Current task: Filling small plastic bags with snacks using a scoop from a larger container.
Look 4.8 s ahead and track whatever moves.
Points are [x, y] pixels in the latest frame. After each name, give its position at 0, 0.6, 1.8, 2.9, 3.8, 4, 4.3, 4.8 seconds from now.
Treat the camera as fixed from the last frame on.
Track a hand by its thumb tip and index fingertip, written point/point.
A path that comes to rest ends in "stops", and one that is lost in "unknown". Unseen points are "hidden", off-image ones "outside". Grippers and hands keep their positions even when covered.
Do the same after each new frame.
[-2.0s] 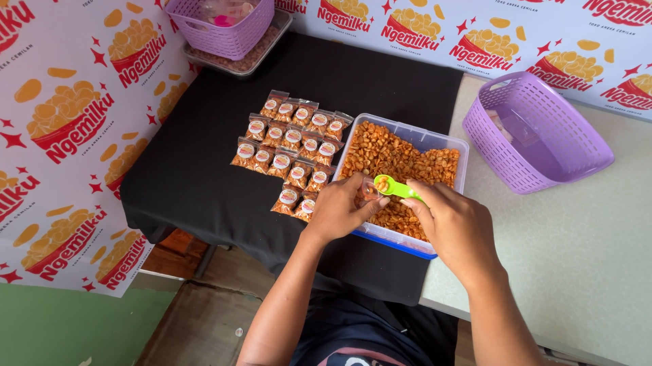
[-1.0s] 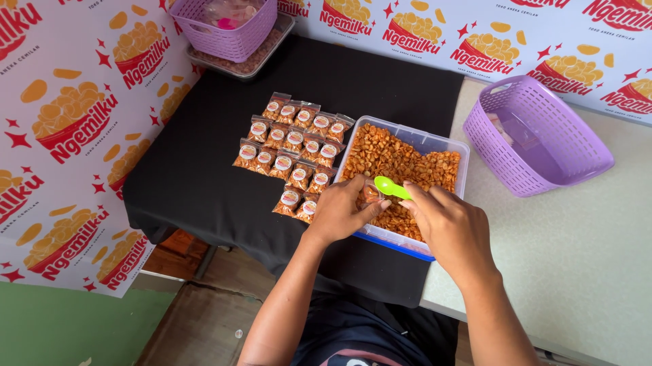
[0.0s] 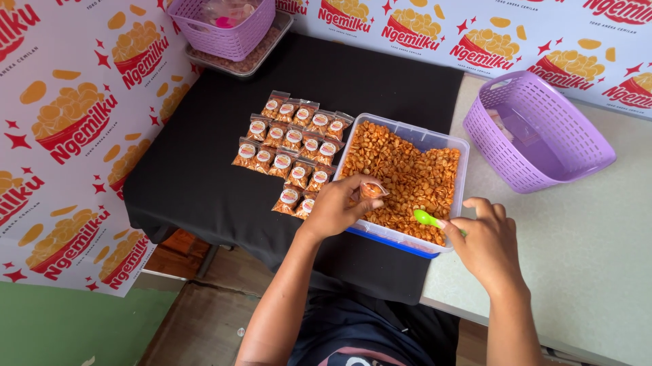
green plastic scoop: [436, 222] [416, 225] [416, 225] [416, 225] [416, 225] [416, 225] hidden hidden
small clear labeled snack bag: [371, 192] [374, 204] [376, 210] stops
left hand: [376, 205]/[377, 185] [385, 224]/[382, 195] [381, 211]/[386, 193] [384, 212]/[389, 206] [386, 224]/[385, 203] stops
right hand: [445, 226]/[451, 228] [394, 215]/[395, 199] [393, 206]/[391, 205] [387, 213]/[387, 209] [389, 209]/[391, 208] [383, 214]/[387, 209] [389, 211]/[389, 210] [392, 212]/[394, 209]

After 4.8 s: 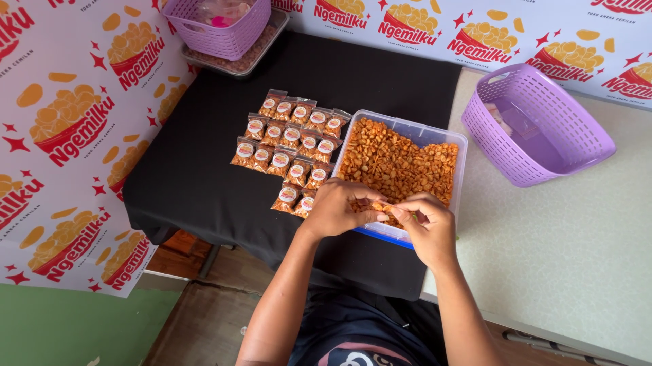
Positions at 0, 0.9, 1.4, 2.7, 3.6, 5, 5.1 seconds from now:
small clear labeled snack bag: [378, 207] [379, 212] [378, 216] [267, 187] stops
left hand: [387, 219]/[383, 199] [387, 216]/[391, 201] [381, 228]/[390, 203] [271, 187]/[265, 180] [272, 192]/[257, 179] [378, 178]/[374, 155] [380, 178]/[375, 151]
right hand: [391, 208]/[393, 205] [394, 210]/[392, 209] [389, 215]/[391, 213] [385, 220]/[385, 211] [384, 221]/[384, 213] [462, 174]/[463, 173] [510, 138]/[510, 139]

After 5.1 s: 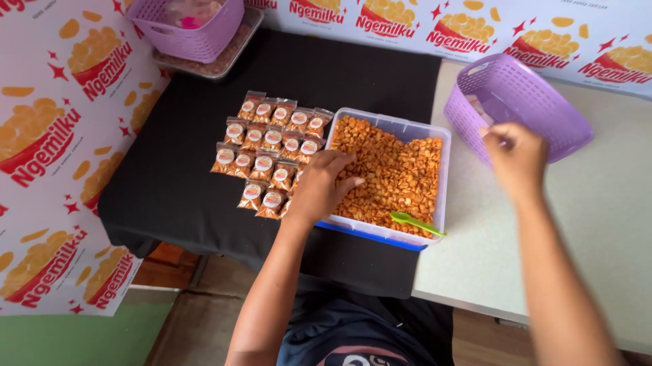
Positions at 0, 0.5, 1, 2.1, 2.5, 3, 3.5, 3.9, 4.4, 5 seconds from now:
small clear labeled snack bag: hidden hidden [511, 143] [369, 197] [365, 197] [364, 200] stops
left hand: [360, 181]/[354, 154] [361, 186]/[352, 159] [362, 187]/[352, 159] [371, 195]/[384, 188] [374, 205]/[368, 196] [373, 218]/[351, 201] [379, 226]/[373, 189] [380, 226]/[378, 189] [378, 233]/[380, 189] [375, 231]/[384, 188]
right hand: [487, 132]/[487, 132] [504, 160]/[508, 162] [512, 152]/[512, 151] [362, 201]/[371, 202] [365, 207]/[375, 187] [370, 209]/[369, 205] [374, 206]/[377, 207] [383, 208]/[369, 201] [376, 215]/[374, 198] [377, 215]/[373, 198]

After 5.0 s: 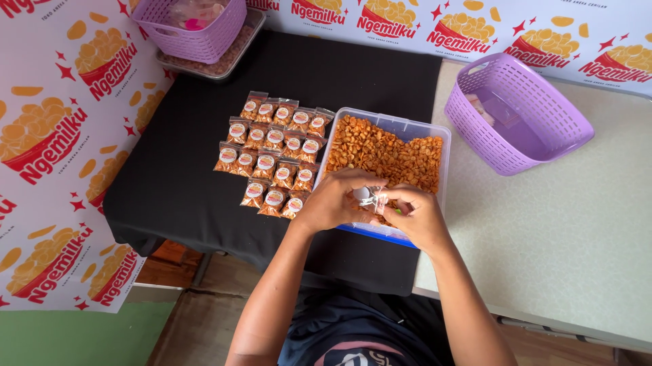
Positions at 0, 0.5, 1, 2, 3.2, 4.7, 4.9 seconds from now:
green plastic scoop: [400, 211] [400, 211] [400, 211] [400, 211] [400, 211] [415, 205] [406, 204]
small clear labeled snack bag: [369, 197] [367, 198] [366, 195] [367, 198] [363, 199] [356, 172] [358, 171]
left hand: [378, 225]/[387, 183] [377, 223]/[385, 184] [378, 223]/[385, 183] [377, 224]/[384, 182] [377, 223]/[383, 186] [364, 178]/[363, 162] [367, 180]/[364, 163]
right hand: [380, 210]/[376, 193] [378, 211]/[376, 194] [375, 210]/[377, 192] [376, 211]/[376, 191] [375, 210]/[373, 194] [431, 201]/[429, 202] [419, 196]/[417, 200]

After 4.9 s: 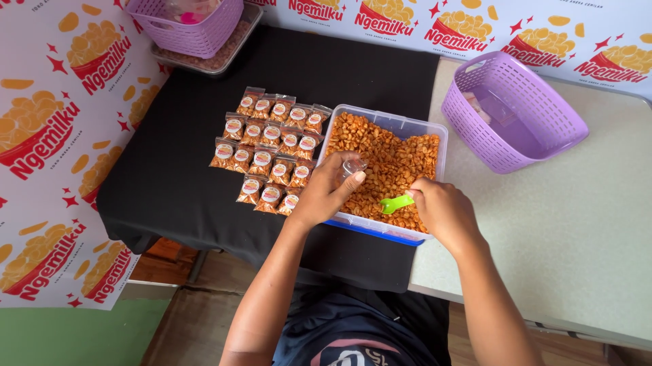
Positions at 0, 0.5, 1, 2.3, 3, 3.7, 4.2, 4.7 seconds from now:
green plastic scoop: [400, 202] [392, 201] [390, 203] [405, 172] [385, 173] [374, 177] [381, 167] [387, 183]
left hand: [362, 178]/[359, 161] [366, 181]/[361, 163] [368, 180]/[363, 164] [374, 198]/[365, 165] [374, 198]/[366, 167] [372, 198]/[365, 168] [367, 183]/[363, 163] [359, 175]/[363, 162]
right hand: [414, 195]/[412, 199] [404, 191]/[405, 198] [401, 188]/[402, 198] [433, 162]/[431, 173] [403, 163]/[404, 169] [383, 172]/[381, 170] [398, 169]/[390, 166] [398, 176]/[394, 171]

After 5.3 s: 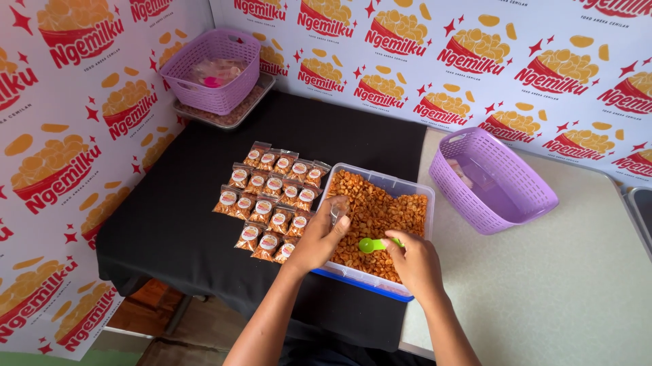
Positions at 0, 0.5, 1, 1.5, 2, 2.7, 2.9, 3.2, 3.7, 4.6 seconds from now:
left hand: [347, 215]/[347, 198] [351, 219]/[349, 200] [355, 223]/[352, 199] [355, 223]/[352, 201] [357, 222]/[354, 202] [357, 223]/[353, 203] [356, 222]/[353, 203] [357, 224]/[354, 204] [356, 226]/[353, 205] [357, 230]/[351, 202]
right hand: [384, 239]/[385, 233] [380, 250]/[382, 233] [384, 251]/[385, 238] [383, 256]/[386, 256] [381, 255]/[388, 256] [379, 252]/[383, 246] [381, 249]/[385, 239] [380, 256]/[383, 248] [380, 253]/[384, 245] [382, 253]/[385, 242]

